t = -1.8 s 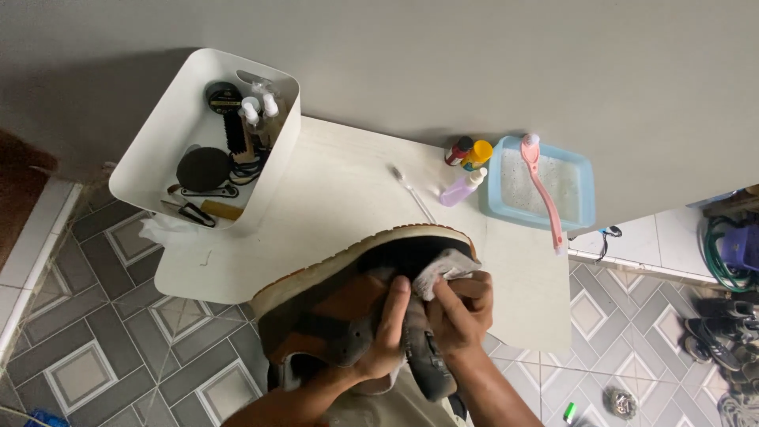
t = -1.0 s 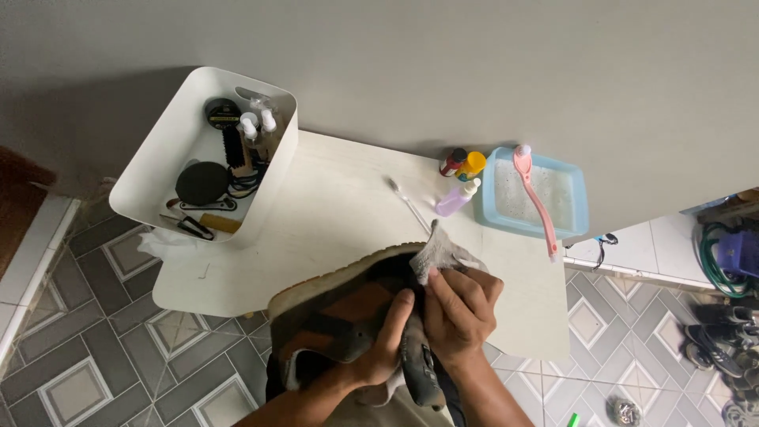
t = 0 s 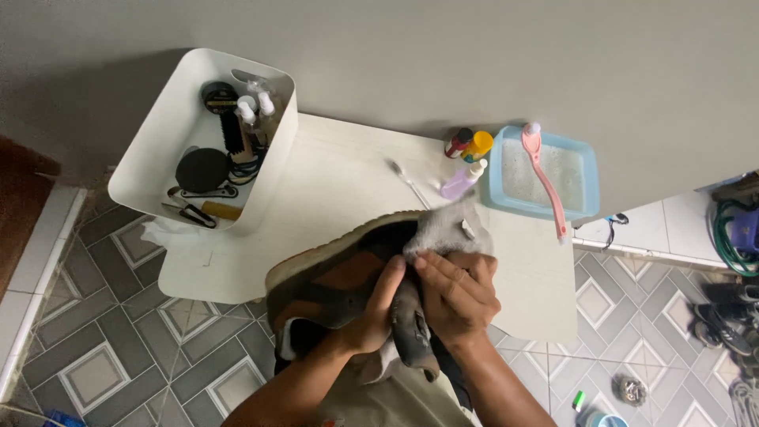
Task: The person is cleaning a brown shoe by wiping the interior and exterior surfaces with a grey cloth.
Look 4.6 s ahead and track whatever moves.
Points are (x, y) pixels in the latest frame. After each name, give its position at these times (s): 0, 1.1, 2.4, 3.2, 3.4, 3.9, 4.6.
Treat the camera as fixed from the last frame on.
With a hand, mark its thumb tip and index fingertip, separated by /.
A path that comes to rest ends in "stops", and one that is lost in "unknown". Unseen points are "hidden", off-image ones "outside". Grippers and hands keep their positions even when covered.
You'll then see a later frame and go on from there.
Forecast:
brown shoe: (350, 287) (363, 299) (364, 305) (347, 299) (360, 303) (376, 271) (351, 245)
grey cloth: (451, 234) (465, 242) (467, 251) (464, 257) (471, 258) (412, 329) (388, 311)
left hand: (399, 256)/(432, 246) (412, 266)/(459, 270) (415, 266)/(449, 266) (405, 267)/(423, 294) (407, 264)/(439, 256) (395, 235)/(413, 247) (389, 204)/(388, 212)
right hand: (427, 259)/(417, 266) (435, 266)/(425, 275) (428, 275)/(430, 286) (428, 289)/(422, 289) (426, 279)/(421, 282) (444, 311)/(433, 311) (442, 316)/(436, 312)

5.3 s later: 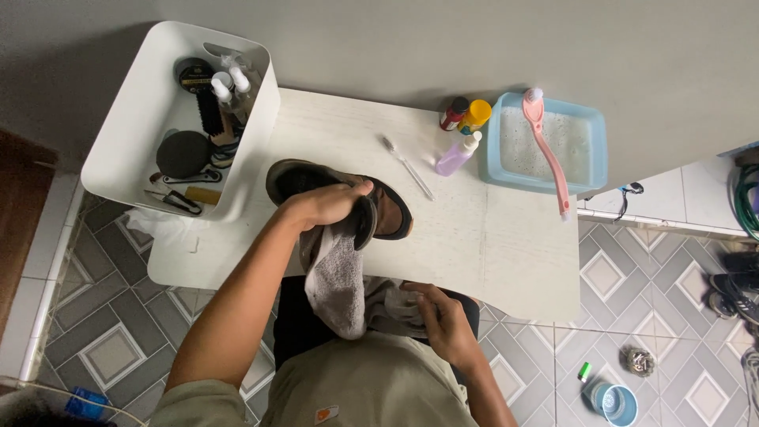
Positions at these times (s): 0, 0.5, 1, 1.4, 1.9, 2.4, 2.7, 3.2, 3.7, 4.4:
brown shoe: (340, 199) (342, 189) (342, 189) (342, 189) (342, 189) (342, 189) (346, 188) (354, 233) (351, 226) (319, 239)
grey cloth: (350, 291) (373, 298) (464, 310) (413, 271) (462, 308) (662, 376) (666, 280) (522, 244) stops
left hand: (371, 182)/(374, 199) (330, 183)/(308, 199) (383, 249)/(370, 266) (391, 268)/(394, 279) (365, 417)/(391, 386) (387, 264)/(382, 259) (379, 207)/(360, 199) (361, 200)/(371, 209) (303, 186)/(342, 204) (311, 256)/(325, 221)
right hand: (420, 297)/(404, 290) (475, 378)/(471, 347) (641, 283)/(676, 265) (420, 280)/(433, 229) (506, 316)/(506, 299) outside/(722, 406) (664, 264)/(683, 244) (429, 248)/(446, 237) (424, 250)/(441, 231) (500, 243)/(529, 225)

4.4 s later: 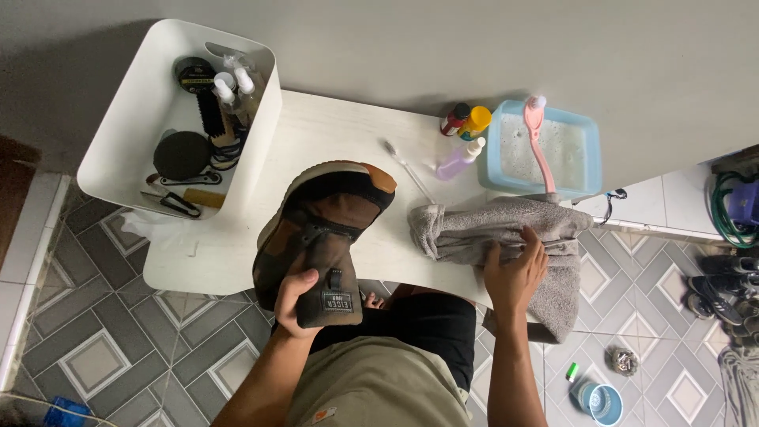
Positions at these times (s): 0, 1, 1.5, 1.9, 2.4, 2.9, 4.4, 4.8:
brown shoe: (320, 241) (332, 254) (343, 268) (347, 275) (363, 287) (367, 297) (344, 254) (344, 237)
grey cloth: (522, 243) (505, 248) (517, 246) (529, 255) stops
left hand: (312, 258)/(326, 223) (351, 298)/(323, 291) (337, 314)/(368, 255) (357, 332)/(380, 311) (382, 342)/(406, 279) (390, 361)/(388, 307) (351, 242)/(357, 239) (364, 207)/(365, 216)
right hand: (497, 246)/(525, 227) (548, 256)/(545, 248) (527, 235)/(536, 231) (507, 244)/(530, 228) (459, 290)/(504, 231) (454, 288)/(484, 227) (419, 257)/(434, 218) (417, 247)/(424, 219)

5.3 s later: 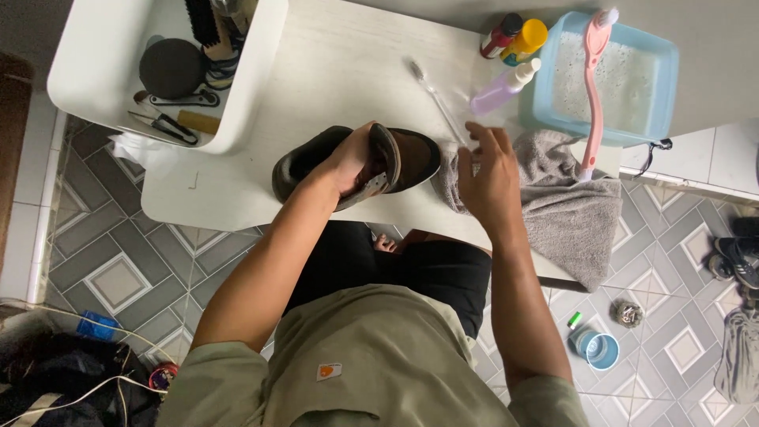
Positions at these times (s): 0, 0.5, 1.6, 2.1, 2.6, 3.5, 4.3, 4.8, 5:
brown shoe: (362, 164) (360, 165) (371, 151) (359, 144) (368, 149) (371, 151) stops
white toothbrush: (438, 102) (431, 87) (450, 167) (431, 139) (437, 143) (455, 172) (468, 171) (464, 165) (465, 159)
left hand: (392, 132)/(392, 147) (386, 125)/(394, 139) (394, 129)/(407, 148) (415, 143)/(407, 147) (420, 135)/(416, 149) (414, 154)/(405, 169) (418, 150)/(408, 162) (413, 139)/(411, 149) (416, 139)/(415, 149)
right hand: (466, 151)/(466, 126) (452, 119)/(442, 102) (461, 190)/(459, 176) (466, 178)/(461, 172) (472, 178)/(464, 175) (466, 185)/(454, 183) (476, 180)/(467, 177) (478, 178)/(468, 174) (478, 174)/(469, 171)

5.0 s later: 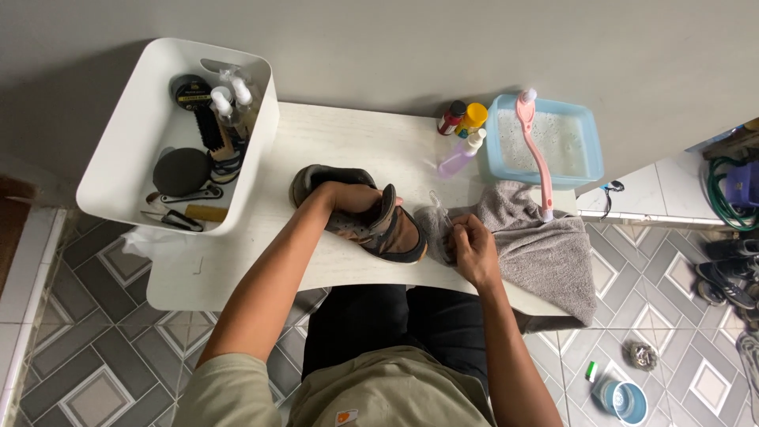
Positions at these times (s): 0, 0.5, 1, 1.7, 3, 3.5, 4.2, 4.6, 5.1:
white toothbrush: (442, 212) (437, 208) (436, 212) (436, 212) (436, 212) (433, 206) (415, 239) (425, 218) (420, 215)
purple spray bottle: (460, 155) (460, 155) (473, 148) (427, 246) (448, 153) stops
left hand: (398, 203)/(398, 213) (387, 197)/(391, 204) (398, 189)/(396, 203) (398, 196)/(395, 207) (409, 201)/(398, 213) (383, 208)/(384, 209) (382, 212)/(389, 216) (393, 205)/(387, 213) (379, 215)/(382, 214)
right hand: (458, 228)/(449, 227) (447, 222)/(447, 222) (459, 143)/(489, 116) (413, 250)/(409, 217) (432, 151)/(457, 124) (442, 231)/(448, 225) (434, 252)/(422, 250) (444, 231)/(432, 228) (436, 230)/(426, 226)

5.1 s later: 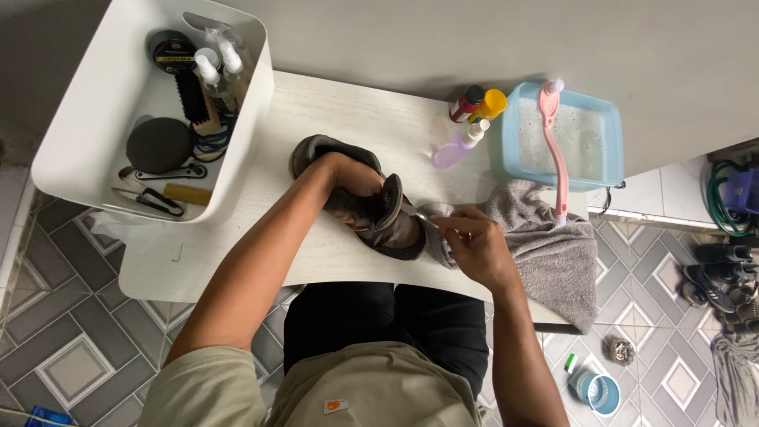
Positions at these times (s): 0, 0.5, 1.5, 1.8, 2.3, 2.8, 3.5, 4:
white toothbrush: (432, 221) (535, 156) (441, 235) (436, 210) (433, 227) (436, 246) (403, 253) (403, 261)
left hand: (380, 207)/(384, 205) (376, 203)/(364, 208) (380, 212)/(373, 210) (387, 207)/(385, 210) (400, 213)/(394, 215) (397, 208)/(390, 215) (400, 205)/(394, 208) (385, 198)/(388, 206)
right hand: (443, 232)/(433, 227) (542, 161)/(534, 156) (446, 238)/(434, 235) (447, 223)/(442, 218) (453, 241)/(443, 237) (440, 248)/(435, 248) (422, 264)/(412, 260) (420, 266)/(414, 269)

